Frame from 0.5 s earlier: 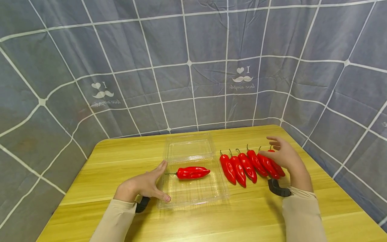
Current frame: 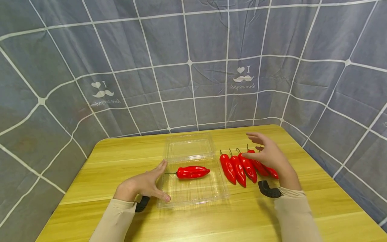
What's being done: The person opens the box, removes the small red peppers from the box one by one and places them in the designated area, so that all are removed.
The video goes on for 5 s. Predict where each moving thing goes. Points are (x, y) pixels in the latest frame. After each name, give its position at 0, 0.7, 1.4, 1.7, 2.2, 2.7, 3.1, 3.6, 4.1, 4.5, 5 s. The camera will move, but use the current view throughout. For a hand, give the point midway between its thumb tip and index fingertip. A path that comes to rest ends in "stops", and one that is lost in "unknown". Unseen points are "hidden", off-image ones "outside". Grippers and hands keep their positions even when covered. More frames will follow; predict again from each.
red chili pepper: (193, 173) (193, 173) (193, 173) (193, 173) (191, 175) (191, 183) (191, 181) (191, 176) (198, 163) (205, 157) (220, 148)
right hand: (242, 145) (210, 163) (193, 178) (191, 178) (191, 180) (191, 185) (189, 185) (191, 181) (198, 168) (206, 161) (221, 153)

